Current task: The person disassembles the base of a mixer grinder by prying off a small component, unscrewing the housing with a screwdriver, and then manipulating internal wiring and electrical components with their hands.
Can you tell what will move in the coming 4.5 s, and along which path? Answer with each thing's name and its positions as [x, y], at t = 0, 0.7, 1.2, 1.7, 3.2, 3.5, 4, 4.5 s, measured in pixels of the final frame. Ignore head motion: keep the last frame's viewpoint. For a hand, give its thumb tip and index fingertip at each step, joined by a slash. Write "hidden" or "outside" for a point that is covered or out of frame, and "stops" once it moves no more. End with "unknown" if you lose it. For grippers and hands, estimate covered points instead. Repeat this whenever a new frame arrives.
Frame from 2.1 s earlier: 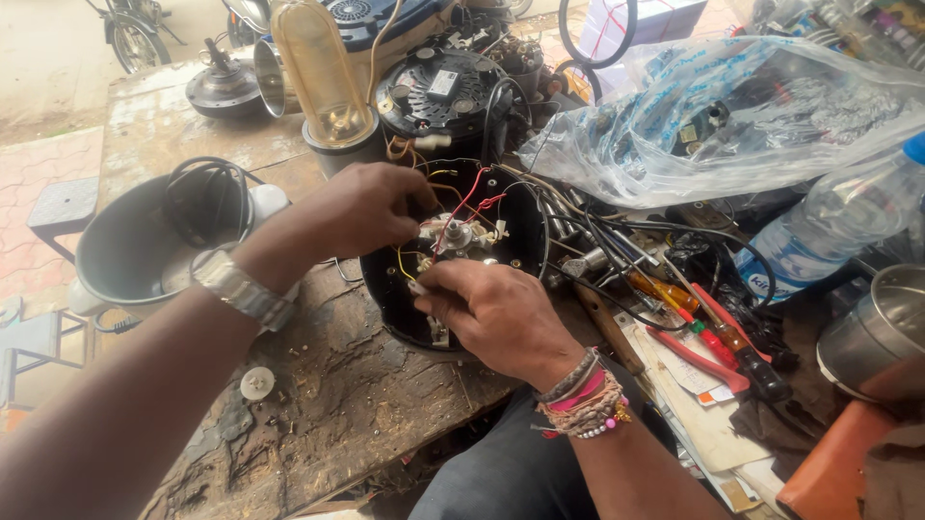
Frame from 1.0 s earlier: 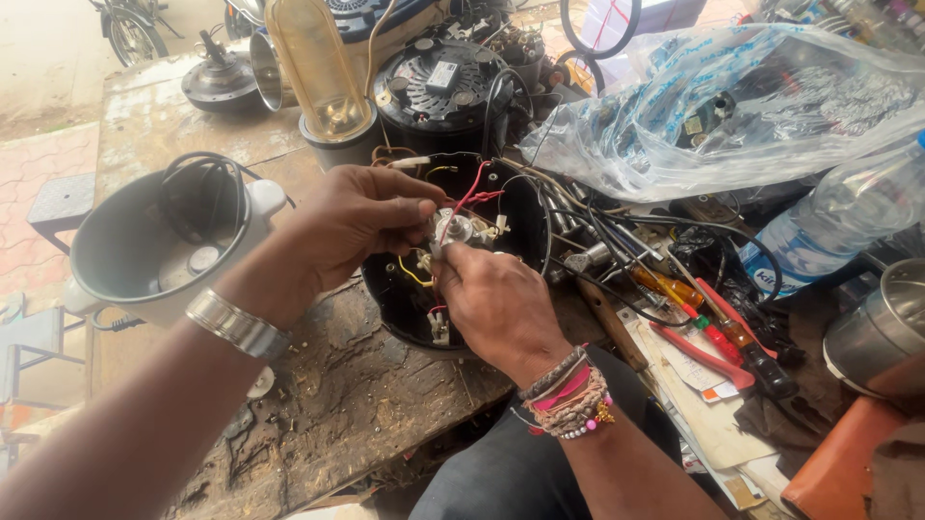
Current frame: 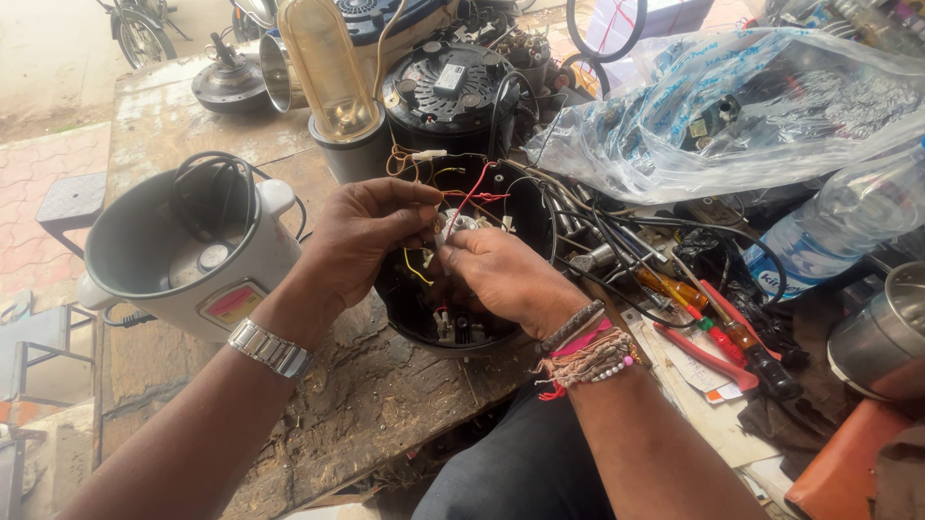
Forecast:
left hand: [426, 210]/[436, 195] [427, 203]/[440, 194] [426, 213]/[429, 197] [435, 214]/[434, 198] [419, 199]/[403, 187] [424, 204]/[403, 197] [429, 207]/[411, 204] [406, 183]/[431, 180]
right hand: [443, 249]/[431, 266] [442, 253]/[434, 268] [457, 255]/[456, 257] [470, 254]/[455, 252] [450, 267]/[456, 259] [452, 259]/[462, 267] [447, 266]/[454, 265] [436, 261]/[451, 263]

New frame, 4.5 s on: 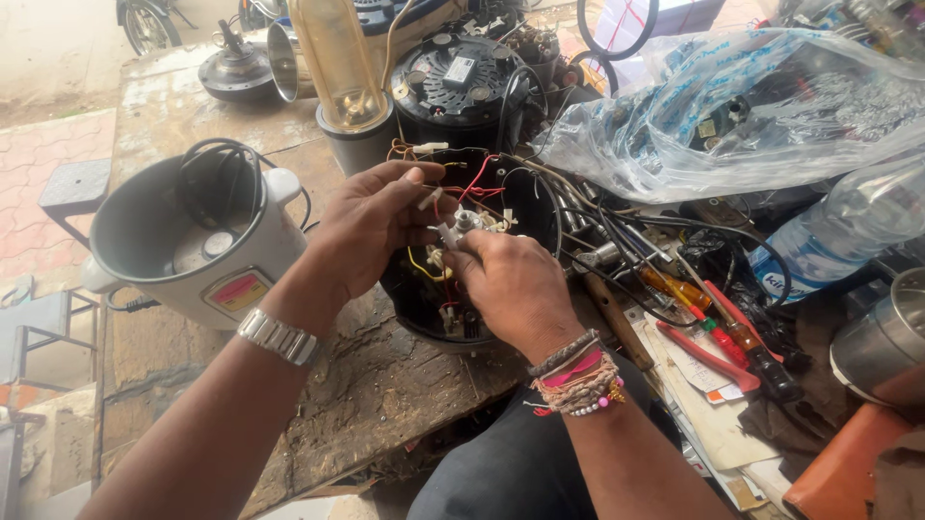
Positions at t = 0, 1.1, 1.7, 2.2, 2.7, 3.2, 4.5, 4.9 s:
left hand: [418, 176]/[442, 173] [437, 200]/[436, 188] [427, 203]/[441, 194] [449, 226]/[434, 224] [441, 219]/[431, 222] [443, 213]/[434, 205] [451, 199]/[456, 213] [437, 190]/[447, 202]
right hand: [446, 254]/[460, 257] [446, 248]/[466, 261] [463, 222]/[469, 228] [495, 224]/[490, 211] [522, 216]/[511, 196] [457, 263]/[462, 239] [457, 251]/[484, 216] [450, 265]/[452, 242]

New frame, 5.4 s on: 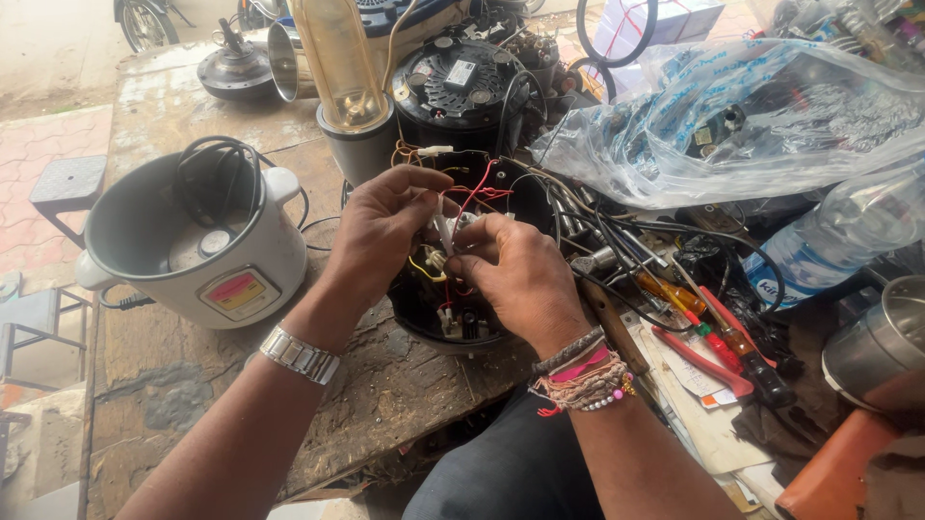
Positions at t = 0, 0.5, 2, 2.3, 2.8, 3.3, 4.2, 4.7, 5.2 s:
left hand: [437, 192]/[451, 182] [436, 195]/[444, 185] [436, 198]/[444, 188] [439, 200]/[446, 189] [448, 217]/[457, 203] [450, 212]/[451, 194] [427, 188]/[425, 180] [449, 206]/[446, 193] [455, 209]/[449, 196]
right hand: [450, 262]/[459, 239] [450, 268]/[464, 246] [449, 271]/[458, 260] [457, 270]/[464, 259] [463, 264]/[461, 253] [449, 272]/[456, 267] [505, 224]/[499, 212] [449, 267]/[468, 257] [452, 263]/[471, 267]

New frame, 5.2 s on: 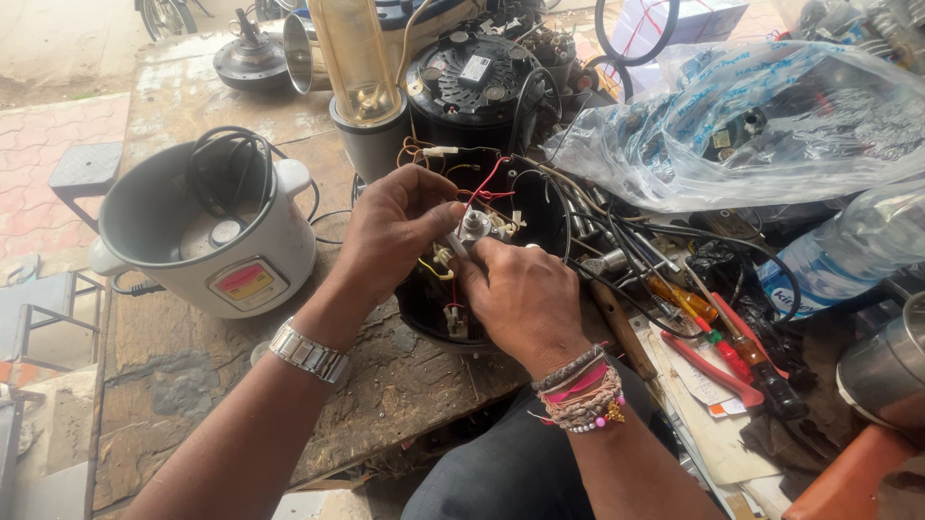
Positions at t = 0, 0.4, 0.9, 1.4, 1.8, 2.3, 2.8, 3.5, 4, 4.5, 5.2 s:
yellow wire: [425, 264] [425, 264] [425, 264] [425, 264] [425, 264] [425, 264] [425, 264] [425, 264] [425, 264] [436, 208] [361, 255]
brown wires with white connector: [412, 150] [412, 150] [412, 150] [404, 161] [410, 145] [384, 131] [415, 119] [399, 105] stops
left hand: [461, 206]/[456, 193] [425, 183]/[422, 176] [384, 178]/[375, 169] [433, 170]/[413, 139] [405, 120]/[403, 125] [315, 9]/[315, 19] outside [425, 193]/[427, 183] [451, 199]/[452, 195] [405, 139]/[413, 126] [292, 271]/[266, 233]
right hand: [457, 261]/[476, 266] [451, 276]/[470, 280] [450, 277]/[477, 287] [449, 277]/[476, 284] [452, 273]/[479, 286] [453, 269]/[476, 279] [454, 279]/[476, 291] [451, 272]/[478, 287] [456, 277]/[478, 288] [456, 274]/[478, 283] [462, 251]/[473, 247]

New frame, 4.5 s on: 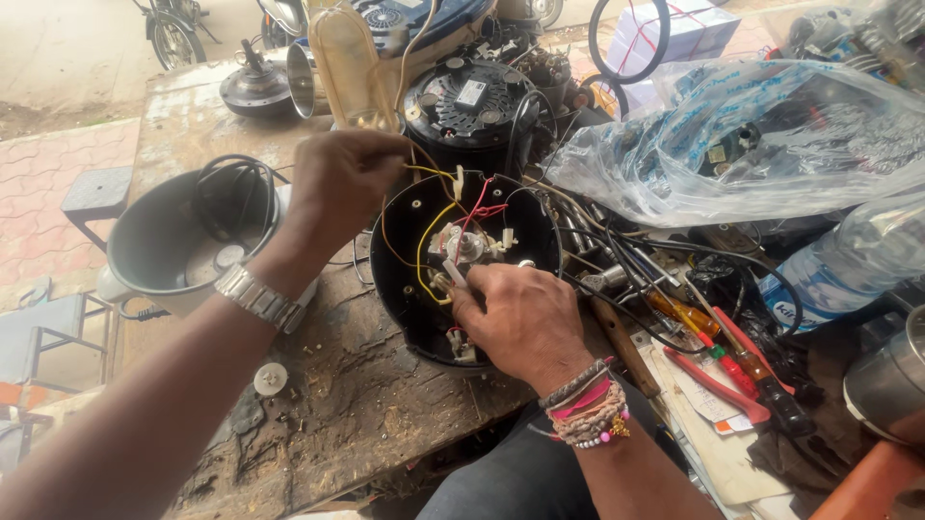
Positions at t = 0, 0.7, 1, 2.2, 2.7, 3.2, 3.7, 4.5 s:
yellow wire: [428, 231] [353, 284] [449, 406] hidden [433, 211] [438, 221] [511, 285] [528, 335]
left hand: [399, 159]/[408, 146] [284, 299]/[258, 262] [401, 496]/[413, 470] [456, 387]/[439, 343] [442, 350]/[426, 304] [402, 180]/[405, 179] [531, 173]/[530, 182] [567, 216]/[554, 229]
right hand: [451, 292]/[474, 301] [456, 270]/[468, 265] [532, 341]/[521, 329] unknown

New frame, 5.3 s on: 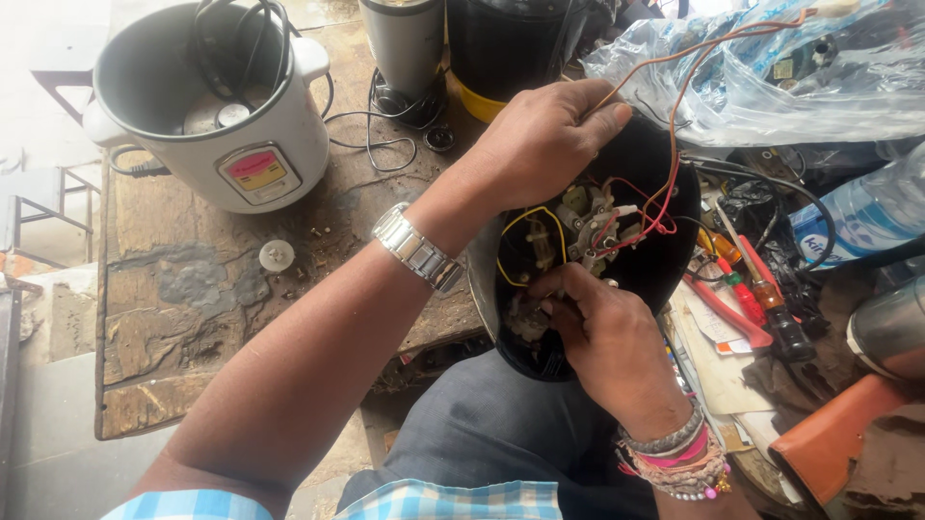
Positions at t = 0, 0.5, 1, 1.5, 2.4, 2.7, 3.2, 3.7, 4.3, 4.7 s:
yellow wire: [520, 220] [527, 218] [530, 233] [533, 241] [524, 230] [524, 235] [516, 227] stops
left hand: [628, 108]/[620, 108] [634, 110]/[616, 124] [630, 116]/[619, 119] [624, 113]/[602, 131] [630, 120]/[608, 132] [625, 121]/[607, 131] [624, 122]/[601, 134] [619, 122]/[599, 132] stops
right hand: [552, 304]/[542, 291] [559, 305]/[548, 298] [539, 308]/[540, 295] [540, 321]/[536, 300] [560, 288]/[565, 280] [550, 297]/[554, 287] [537, 306]/[538, 299] [530, 318]/[533, 305] [527, 318]/[536, 311] [523, 319]/[536, 318]

